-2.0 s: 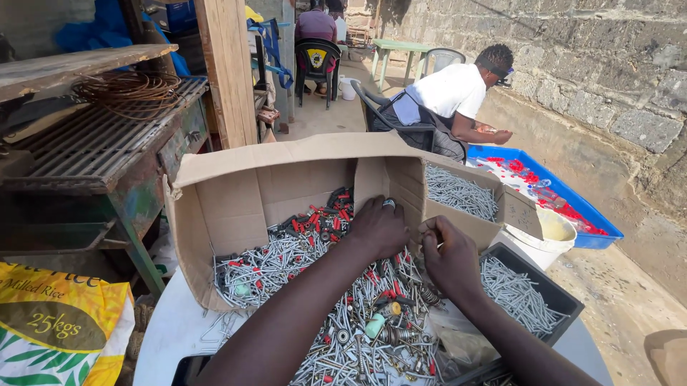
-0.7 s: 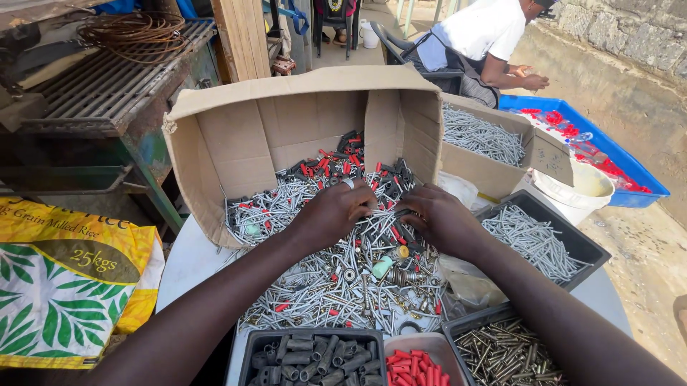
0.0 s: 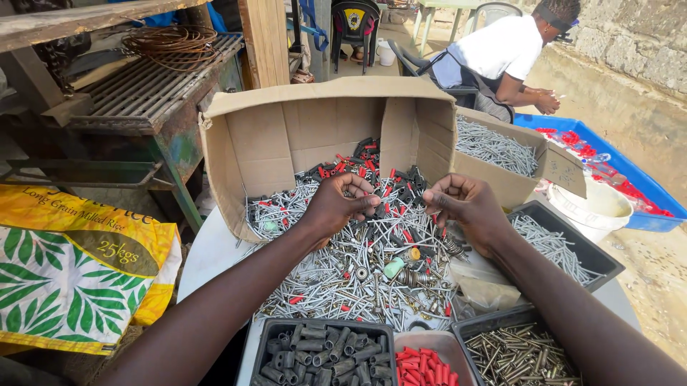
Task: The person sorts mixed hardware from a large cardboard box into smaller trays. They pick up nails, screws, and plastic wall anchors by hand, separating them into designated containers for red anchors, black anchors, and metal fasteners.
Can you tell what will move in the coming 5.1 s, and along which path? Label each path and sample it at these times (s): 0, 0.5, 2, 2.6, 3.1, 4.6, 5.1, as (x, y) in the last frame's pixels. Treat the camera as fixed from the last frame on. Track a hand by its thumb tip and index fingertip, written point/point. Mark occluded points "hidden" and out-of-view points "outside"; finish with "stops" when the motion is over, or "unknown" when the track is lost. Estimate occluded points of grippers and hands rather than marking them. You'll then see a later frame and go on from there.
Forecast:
handful of black wall anchors: hidden hidden hidden hidden (373, 189) hidden (352, 182)
handful of black wall anchors: hidden hidden hidden (449, 213) (439, 209) hidden (445, 198)
left hand: (379, 198)/(372, 191) (391, 239)/(393, 235) (376, 183)/(372, 203) (379, 189)/(373, 206) (374, 191)/(376, 191) (375, 196)/(367, 202) (347, 170)/(360, 171)
right hand: (426, 196)/(429, 196) (421, 233)/(435, 237) (414, 233)/(422, 231) (438, 190)/(436, 203) (438, 182)/(436, 208) (400, 212)/(401, 204) (446, 177)/(428, 188)

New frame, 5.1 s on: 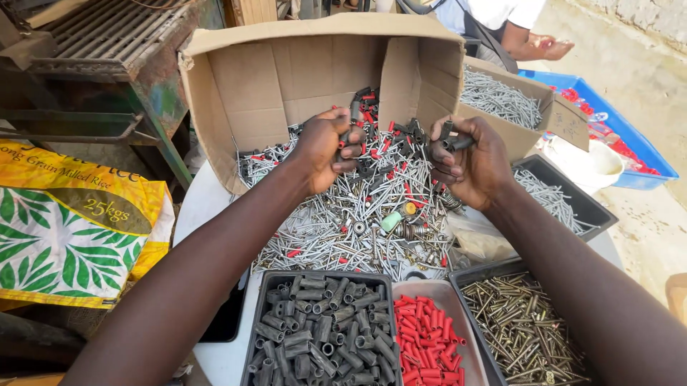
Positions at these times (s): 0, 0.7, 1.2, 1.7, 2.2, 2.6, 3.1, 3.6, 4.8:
handful of black wall anchors: (351, 127) (270, 276) hidden hidden hidden hidden hidden hidden hidden
handful of black wall anchors: (451, 142) (430, 166) (422, 174) hidden hidden hidden hidden hidden hidden
left hand: (346, 113)/(359, 115) (267, 228)/(290, 270) (241, 238)/(297, 268) (226, 255)/(288, 245) (185, 277)/(252, 264) (187, 282)/(251, 267) (170, 266)/(226, 253) (230, 226)/(244, 217) (359, 130)/(336, 113)
right hand: (453, 118)/(433, 131) (412, 133)/(422, 165) (404, 143)/(416, 177) (354, 219)/(382, 249) outside outside outside (389, 174)/(396, 186) (403, 182)/(410, 184)

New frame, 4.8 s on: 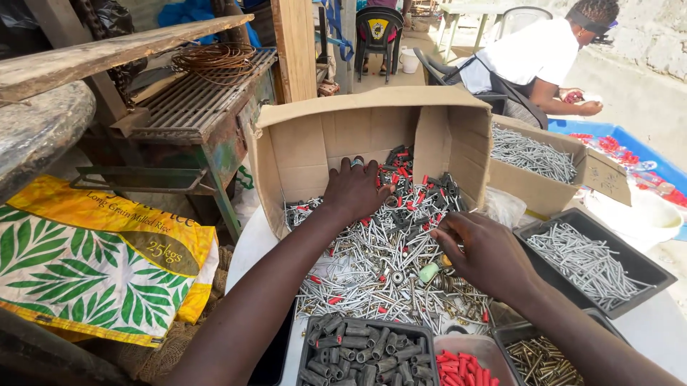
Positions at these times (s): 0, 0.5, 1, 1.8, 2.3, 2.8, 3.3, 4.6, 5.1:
left hand: (392, 185)/(370, 170) (379, 196)/(370, 174) (389, 191)/(368, 179) (375, 208)/(382, 187) (367, 202)/(367, 191) (370, 210)/(362, 192) (368, 217)/(363, 190) (363, 226)/(369, 204) (371, 242)/(380, 233)

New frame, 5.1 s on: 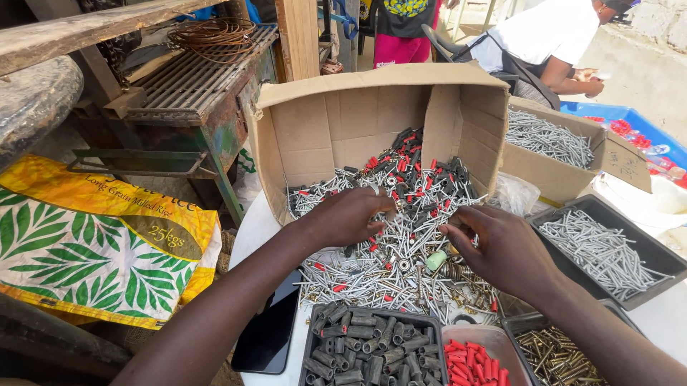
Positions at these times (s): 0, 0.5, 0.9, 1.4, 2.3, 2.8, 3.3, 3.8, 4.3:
left hand: (379, 227)/(389, 218) (375, 190)/(383, 190) (377, 235)/(384, 213) (383, 241)/(394, 229) (401, 239)/(396, 230) (396, 253)/(396, 229) (390, 250)/(389, 231) (397, 238)/(398, 230) (401, 226)/(397, 235)
right hand: (445, 227)/(451, 231) (446, 228)/(451, 233) (442, 231)/(447, 235) (441, 230)/(446, 233) (438, 233)/(444, 234) (441, 231)/(445, 232) (434, 250)/(426, 242) (425, 256)/(419, 248) (429, 228)/(423, 225)

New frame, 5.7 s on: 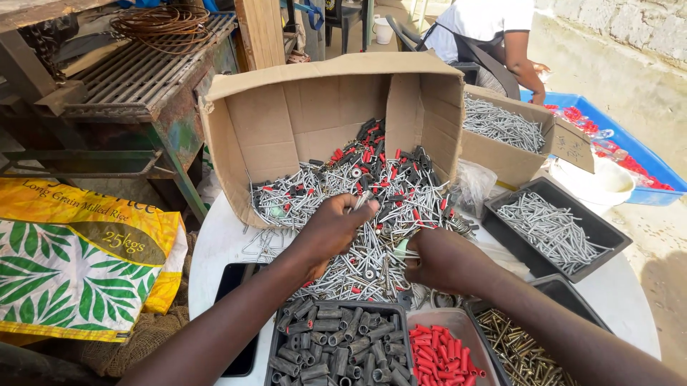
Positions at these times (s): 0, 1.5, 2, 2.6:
bunch of silver nails: (360, 202) (354, 224) (361, 239) (351, 220)
left hand: (375, 201)/(370, 216) (366, 223)/(369, 244) (367, 257)/(359, 251) (364, 224)/(357, 238)
right hand: (407, 269)/(423, 269) (402, 277)/(408, 266) (414, 241)/(412, 241) (406, 228)/(404, 238)

